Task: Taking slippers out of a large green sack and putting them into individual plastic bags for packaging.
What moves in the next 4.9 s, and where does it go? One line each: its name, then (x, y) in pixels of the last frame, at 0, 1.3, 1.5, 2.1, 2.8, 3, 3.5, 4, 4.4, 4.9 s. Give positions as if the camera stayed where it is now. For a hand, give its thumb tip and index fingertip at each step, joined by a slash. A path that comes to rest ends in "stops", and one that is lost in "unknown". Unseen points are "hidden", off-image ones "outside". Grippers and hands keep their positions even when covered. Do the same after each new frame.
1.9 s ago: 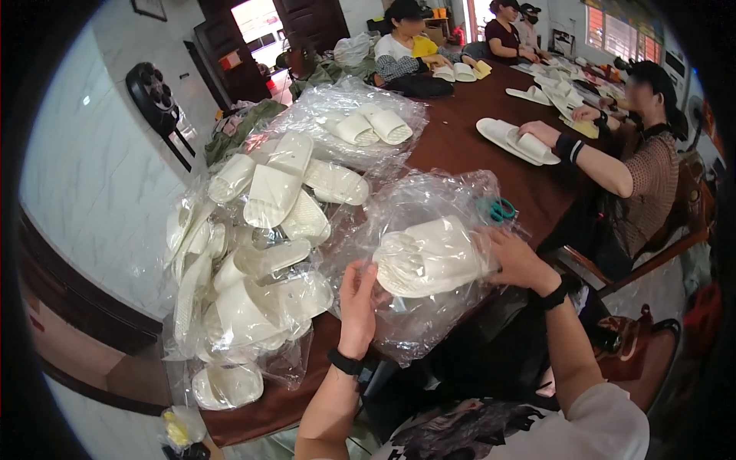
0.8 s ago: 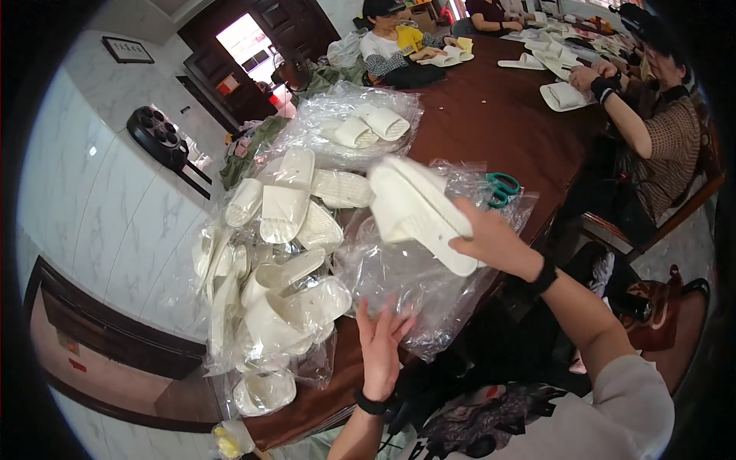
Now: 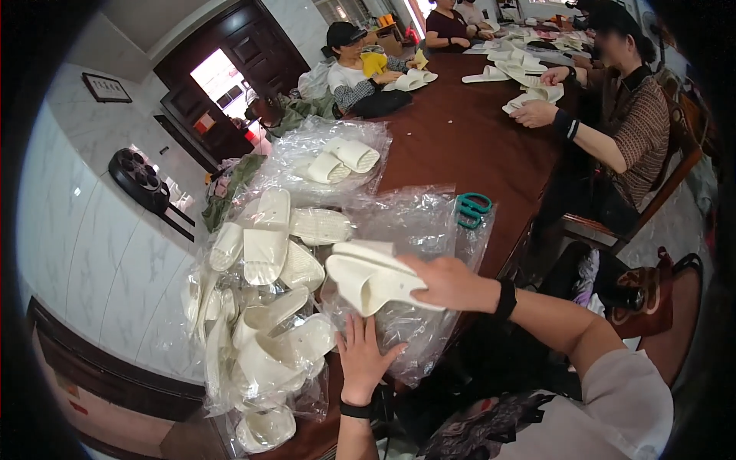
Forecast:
white slipper: (379, 284) (379, 245) (325, 284) (348, 293) (314, 311) (346, 255) (442, 103) stops
white slipper: (377, 254) (380, 205) (352, 245) (374, 245) (360, 240) (371, 164) (481, 106) stops
white slipper: (267, 238) (267, 238) (267, 238) (267, 238) (267, 238) (267, 238) (267, 238) (259, 254) (237, 217) (355, 274)
white slipper: (228, 246) (228, 246) (228, 246) (228, 246) (228, 246) (228, 246) (228, 246) (228, 246) (228, 236) (417, 297)
clear plastic bag: (251, 236) (251, 236) (251, 236) (251, 236) (251, 236) (251, 236) (251, 236) (252, 239) (246, 212) (400, 276)
left hand: (402, 345)/(368, 313) (369, 326)/(351, 308) (351, 317)/(344, 299) (332, 327)/(321, 305) (284, 339)/(314, 313) (317, 332)/(338, 303) (391, 319)/(376, 299) (399, 310)/(370, 286) (390, 309)/(360, 283) (381, 316)/(369, 295)
right hand: (416, 291)/(401, 252) (414, 278)/(411, 239) (394, 332)/(382, 294) (374, 244)/(363, 252) (389, 238)/(368, 242) (394, 157)/(386, 162) (370, 140)/(368, 130) (260, 242)/(263, 214) (243, 168)/(250, 169) (413, 284)/(417, 272)

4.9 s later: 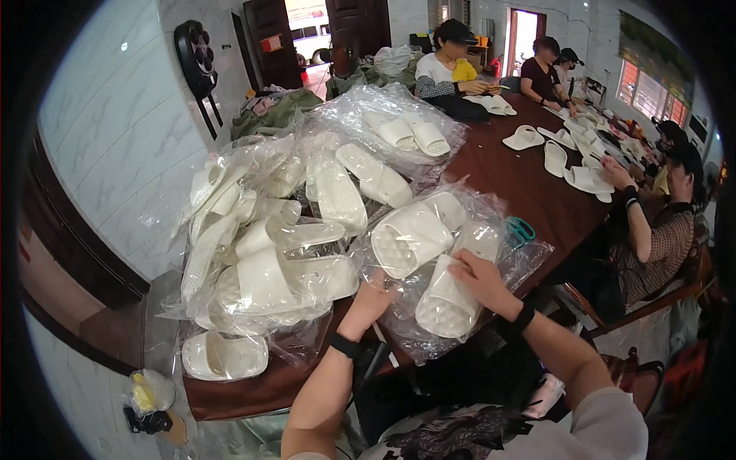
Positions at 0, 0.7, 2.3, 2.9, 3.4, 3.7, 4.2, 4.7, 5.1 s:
white slipper: (416, 235) (417, 232) (450, 193) (450, 199) (435, 219) (459, 192) (448, 202) (432, 223) (361, 311)
white slipper: (458, 282) (457, 278) (449, 244) (450, 248) (446, 265) (470, 238) (443, 276) (459, 319) (430, 329)
clear plastic bag: (439, 259) (435, 257) (435, 229) (433, 234) (434, 249) (444, 232) (426, 247) (420, 291) (377, 347)
left hand: (401, 289)/(397, 264) (360, 259)/(369, 250) (401, 271)/(393, 262) (389, 277)/(388, 258) (396, 285)/(402, 260) (394, 285)/(395, 260) (343, 249)/(356, 228) (299, 247)/(333, 225) (359, 252)/(366, 230)
right hand: (451, 271)/(454, 262) (482, 216)/(475, 210) (477, 208)/(472, 210) (478, 212)/(473, 204) (460, 237)/(450, 218) (487, 211)/(479, 188) (471, 250)/(463, 222) (483, 256)/(472, 234) (419, 364)/(402, 355)

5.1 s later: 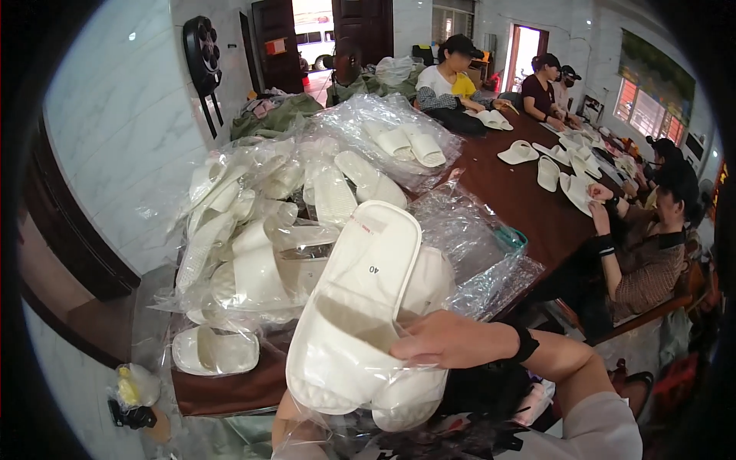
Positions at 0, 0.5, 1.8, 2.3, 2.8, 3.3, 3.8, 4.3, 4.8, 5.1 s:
white slipper: (351, 308) (317, 341) (350, 278) (453, 213) (461, 208) (468, 226) (479, 227) (463, 234) (556, 191) (486, 179)
white slipper: (419, 328) (393, 311) (421, 362) (464, 267) (481, 256) (482, 271) (492, 268) (481, 274) (557, 234) (474, 239)
clear plastic bag: (366, 345) (317, 337) (345, 315) (428, 250) (419, 252) (432, 264) (442, 265) (440, 261) (438, 254) (458, 265)
left hand: (350, 254)/(358, 233) (354, 261)/(358, 240) (386, 290)/(389, 270) (335, 252)/(356, 248) (353, 263)/(345, 250) (359, 278)/(342, 237) (402, 278)/(397, 246) unknown
right hand: (406, 365)/(389, 355) (399, 402)/(381, 403) (443, 309)/(430, 283) (466, 231)/(470, 218) (492, 222)/(486, 213) (488, 242)/(488, 234) (495, 237)/(495, 225) (490, 249)/(485, 236) (576, 215)/(575, 206) (512, 216)/(508, 200)

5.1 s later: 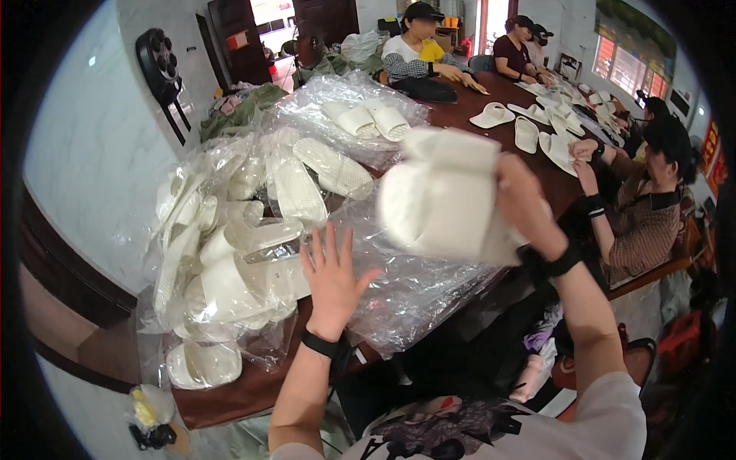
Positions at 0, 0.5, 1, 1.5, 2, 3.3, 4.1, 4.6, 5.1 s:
white slipper: (452, 149) (454, 162) (438, 250) stops
white slipper: (449, 215) (444, 208) (409, 258) (415, 261) (394, 273) (390, 295) (397, 295) stops
clear plastic bag: (408, 270) (408, 270) (408, 270) (447, 226) (433, 239) stops
teal-handled scissors: (487, 206) (487, 206) (487, 206) (487, 206) (487, 206) (532, 226) (462, 283) (452, 275) (453, 271)
left hand: (380, 273)/(349, 232) (380, 291)/(340, 248) (358, 281)/(332, 243) (408, 258)/(415, 238) (375, 259)/(386, 249) (410, 276)/(407, 273) (394, 255)/(391, 253) (392, 254)/(388, 255) (394, 258)/(394, 258)
right hand: (490, 185)/(484, 169) (462, 179)/(464, 175) (442, 207)/(441, 204) (503, 202)/(502, 203) (535, 213)/(536, 205) (539, 235)/(544, 221) (484, 270)/(443, 293) (456, 268)/(436, 292) (454, 261)/(434, 284)

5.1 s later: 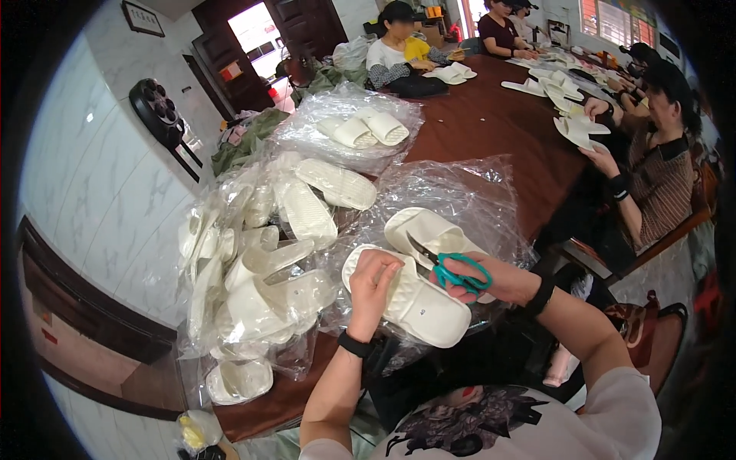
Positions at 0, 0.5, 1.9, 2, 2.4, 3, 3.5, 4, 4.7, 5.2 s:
white slipper: (437, 242) (437, 242) (437, 242) (437, 242) (437, 242) (418, 219) (450, 323) (440, 295) (517, 112) (517, 112)
white slipper: (407, 297) (396, 294) (396, 294) (396, 294) (396, 294) (402, 298) (356, 260) (391, 247) (510, 116) (510, 116)
clear plastic bag: (443, 228) (443, 228) (443, 228) (443, 228) (443, 228) (443, 228) (443, 228) (443, 228) (443, 228) (433, 260)
teal-handled scissors: (452, 268) (528, 234) (450, 135) (448, 133) (448, 148) stops
thin white plastic tie: (399, 263) (275, 282) hidden hidden hidden hidden hidden hidden hidden hidden
left hand: (395, 264)/(395, 264) (241, 280)/(250, 276) (198, 431)/(192, 422) (198, 429)/(193, 419) (278, 375)/(278, 364) (362, 293)/(358, 276) (325, 257)/(323, 241) (302, 229)/(298, 195) (315, 309)/(302, 298) (332, 269)/(327, 256)
right hand: (448, 259)/(435, 284) (522, 218)/(502, 223) (457, 143)/(444, 126) (453, 137)/(442, 121) (433, 220)/(433, 217) (448, 218)/(433, 208) (504, 323)/(497, 308) (478, 309)/(478, 291) (484, 198)/(470, 176) (522, 212)/(509, 200)

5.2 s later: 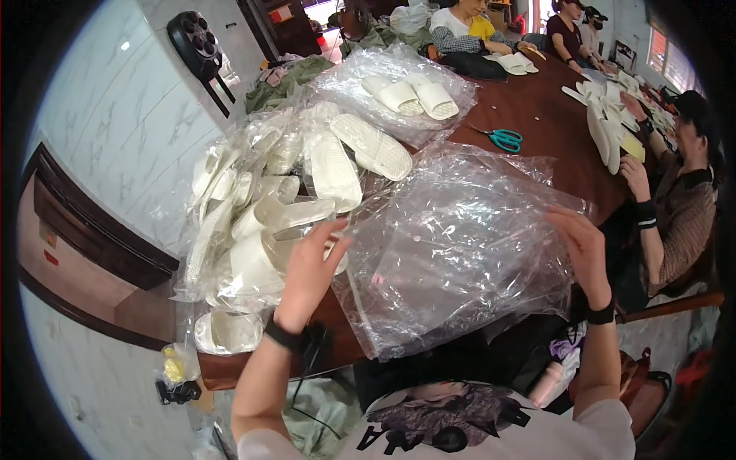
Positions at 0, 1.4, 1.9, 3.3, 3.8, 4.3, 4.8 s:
clear plastic bag: (454, 251) (429, 259) (429, 259) (429, 259) (429, 259) hidden hidden
white slipper: (259, 268) (259, 268) (259, 268) (432, 282) (432, 284) (414, 287) (461, 286)
white slipper: hidden hidden hidden (404, 222) (392, 232) (380, 237) (420, 239)
clear plastic bag: (256, 277) (256, 277) (256, 277) (429, 268) (422, 266) (405, 265) (419, 261)
left hand: (349, 239)/(346, 224) (392, 291)/(383, 245) (360, 283)/(348, 246) (338, 260)/(342, 256) (343, 295)/(333, 276) (358, 306)/(350, 279) (365, 305)/(356, 282)
right hand: (562, 232)/(553, 216) (472, 231)/(446, 202) (453, 269)/(433, 230) (515, 212)/(506, 194) (479, 257)/(464, 240) (413, 267)/(397, 249) (468, 248)/(452, 241)

